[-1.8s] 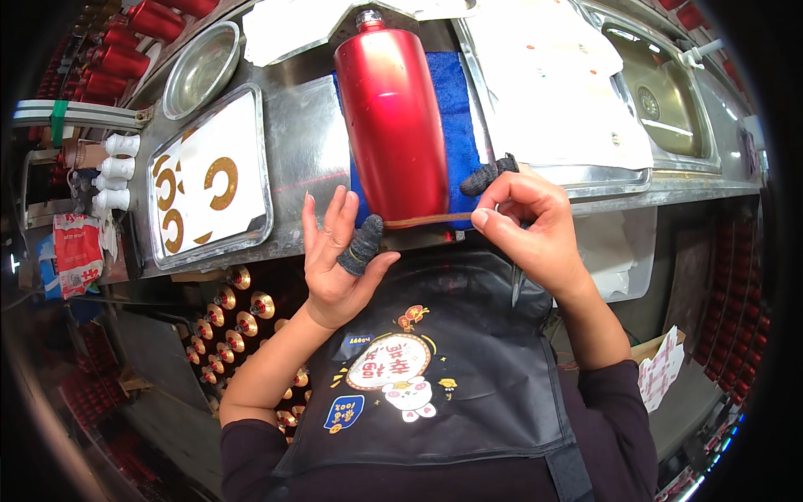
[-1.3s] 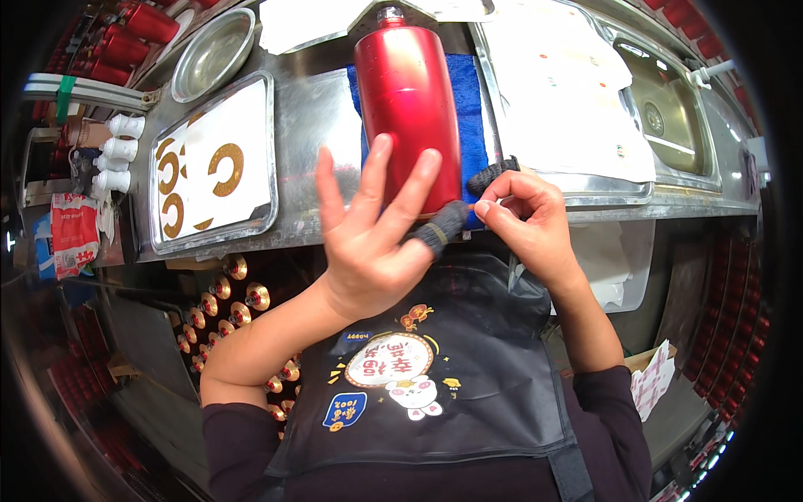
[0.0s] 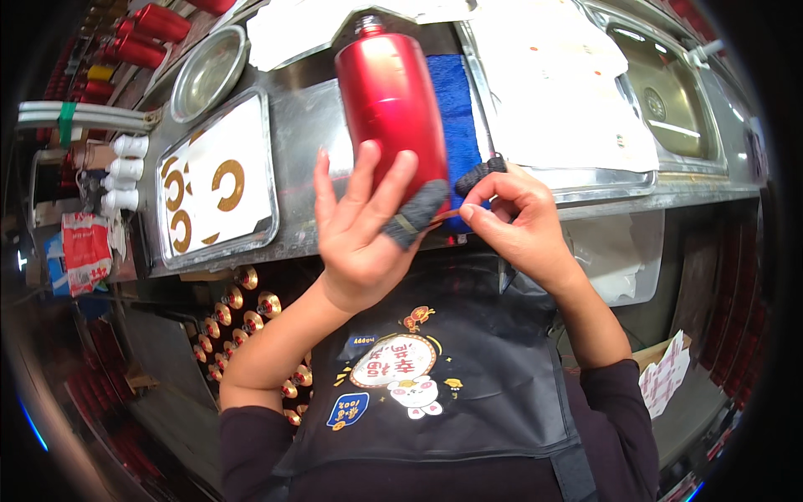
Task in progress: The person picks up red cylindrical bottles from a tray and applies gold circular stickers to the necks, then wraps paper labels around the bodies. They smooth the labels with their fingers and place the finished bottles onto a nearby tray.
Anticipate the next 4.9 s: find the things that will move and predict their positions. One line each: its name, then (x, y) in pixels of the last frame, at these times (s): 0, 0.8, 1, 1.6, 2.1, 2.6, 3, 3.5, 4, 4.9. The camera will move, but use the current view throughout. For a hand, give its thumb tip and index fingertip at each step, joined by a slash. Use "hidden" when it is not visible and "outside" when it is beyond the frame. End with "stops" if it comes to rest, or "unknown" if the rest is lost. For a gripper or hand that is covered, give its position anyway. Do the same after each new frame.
thin gold strip: (447, 216) (440, 222) (448, 218) (422, 226) (449, 218) (417, 225) (426, 229) (439, 222) (436, 223) (413, 229)
dark flat scraper: (504, 276) (523, 276) (519, 274) (517, 285) (521, 275) (507, 287) (519, 294) (513, 278) (513, 283) (461, 300)
left hand: (420, 229)/(430, 201) (388, 246)/(399, 228) (401, 243)/(414, 227) (392, 250)/(368, 206) (399, 241)/(411, 220) (401, 236)/(367, 180) (391, 253)/(379, 224) (391, 245)/(399, 222) (385, 246)/(393, 224) (393, 261)/(364, 213)
right hand: (465, 215)/(475, 215) (476, 220)/(489, 220) (475, 216)/(487, 219) (468, 228)/(476, 226) (477, 216)/(487, 217) (460, 228)/(471, 229) (472, 230)/(482, 233) (467, 219)/(476, 221) (470, 220)/(479, 223) (424, 230)/(456, 194)

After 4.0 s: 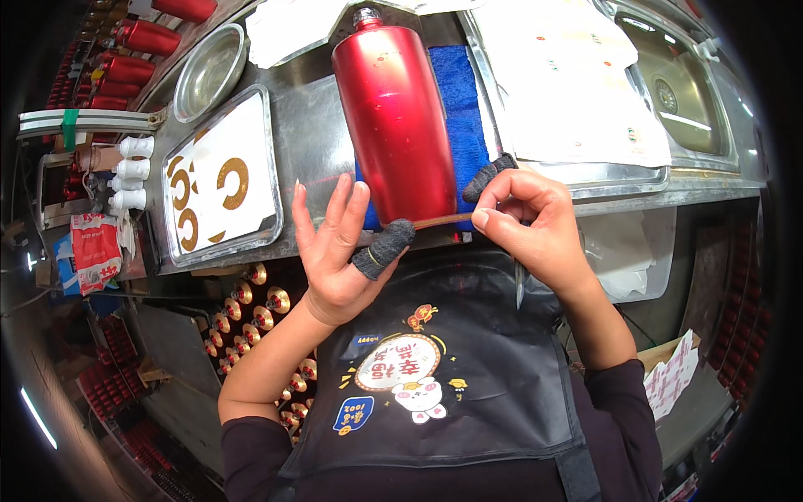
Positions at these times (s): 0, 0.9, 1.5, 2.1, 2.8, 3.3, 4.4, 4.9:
red bottle: (395, 120) (389, 125) (385, 124) (377, 126) (377, 126) (376, 127) (380, 124) (378, 120)
thin gold strip: (442, 221) (417, 227) hidden hidden (415, 228) (384, 233) hidden hidden
dark flat scraper: (519, 284) (466, 300) (462, 297) (456, 298) (466, 293) (465, 295) (462, 286) (495, 299)
left hand: (390, 243)/(397, 222) (399, 259)/(367, 211) (392, 250)/(396, 228) (373, 259)/(373, 231) (392, 229)/(351, 169) (413, 226)/(369, 172) (390, 252)/(395, 224) (398, 228)/(413, 184)
right hand: (475, 218)/(485, 221) (429, 229)/(461, 191) (427, 219)/(454, 183) (412, 224)/(446, 184) (445, 214)/(444, 181) (447, 213)/(444, 181) (442, 212)/(444, 180) (493, 219)/(478, 194)

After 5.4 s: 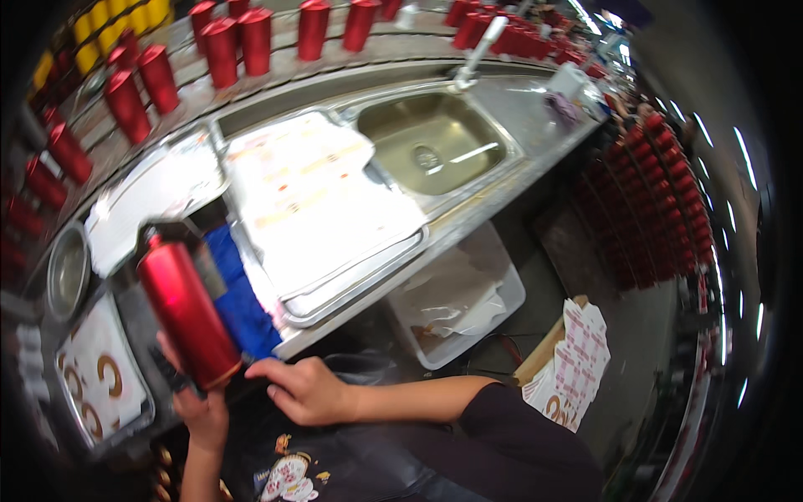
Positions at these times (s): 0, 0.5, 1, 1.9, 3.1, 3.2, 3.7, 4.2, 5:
red bottle: (187, 309) (187, 303) (190, 305) (191, 312) (204, 310) (205, 310) (189, 307) stops
gold printed label decal: hidden (382, 218) (382, 218) (387, 222) (431, 157) (435, 161) (235, 202) (164, 300) (194, 311)
dark flat scraper: hidden hidden hidden (433, 239) (476, 174) (476, 170) (343, 206) (293, 339) (315, 359)
left hand: (219, 372)/(167, 342) (215, 358)/(184, 328) (227, 364)/(203, 330) (237, 374)/(218, 344) (255, 376)/(218, 333) (254, 376)/(217, 335) (132, 331)/(147, 310) (150, 333)/(141, 317) (174, 371)/(167, 347)
right hand: (272, 388)/(252, 370) (264, 397)/(240, 377) (343, 275)/(338, 258) (418, 202)/(426, 200) (455, 143)/(459, 147) (454, 135)/(455, 139) (264, 141)/(272, 155) (229, 275)/(234, 286) (257, 310)/(266, 317)

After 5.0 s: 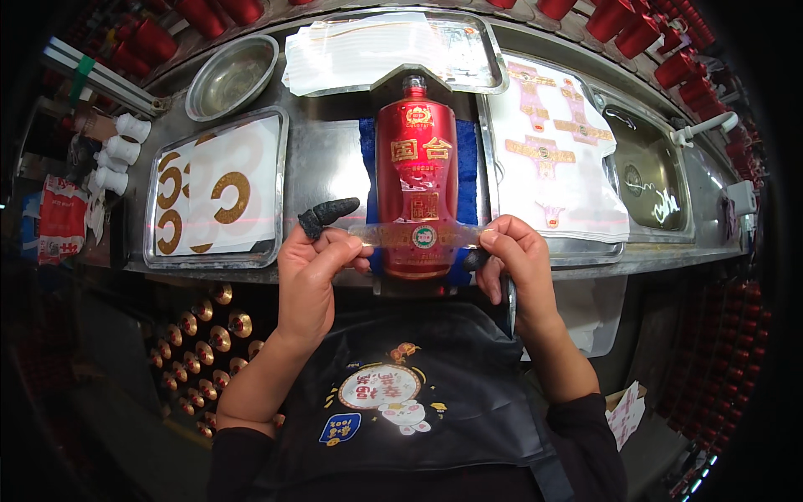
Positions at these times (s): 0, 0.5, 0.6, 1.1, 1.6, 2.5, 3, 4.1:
left hand: (350, 240)/(349, 208) (378, 226)/(336, 150) (404, 246)/(356, 151) (411, 249)/(408, 168) (411, 250)/(404, 165) (416, 265)/(407, 179) (413, 268)/(406, 180) (399, 253)/(396, 174)
right hand: (486, 232)/(486, 242) (456, 240)/(464, 176) (440, 246)/(439, 176) (436, 240)/(435, 163) (436, 235)/(445, 144) (430, 253)/(429, 167) (434, 255)/(435, 169) (440, 254)/(444, 165)

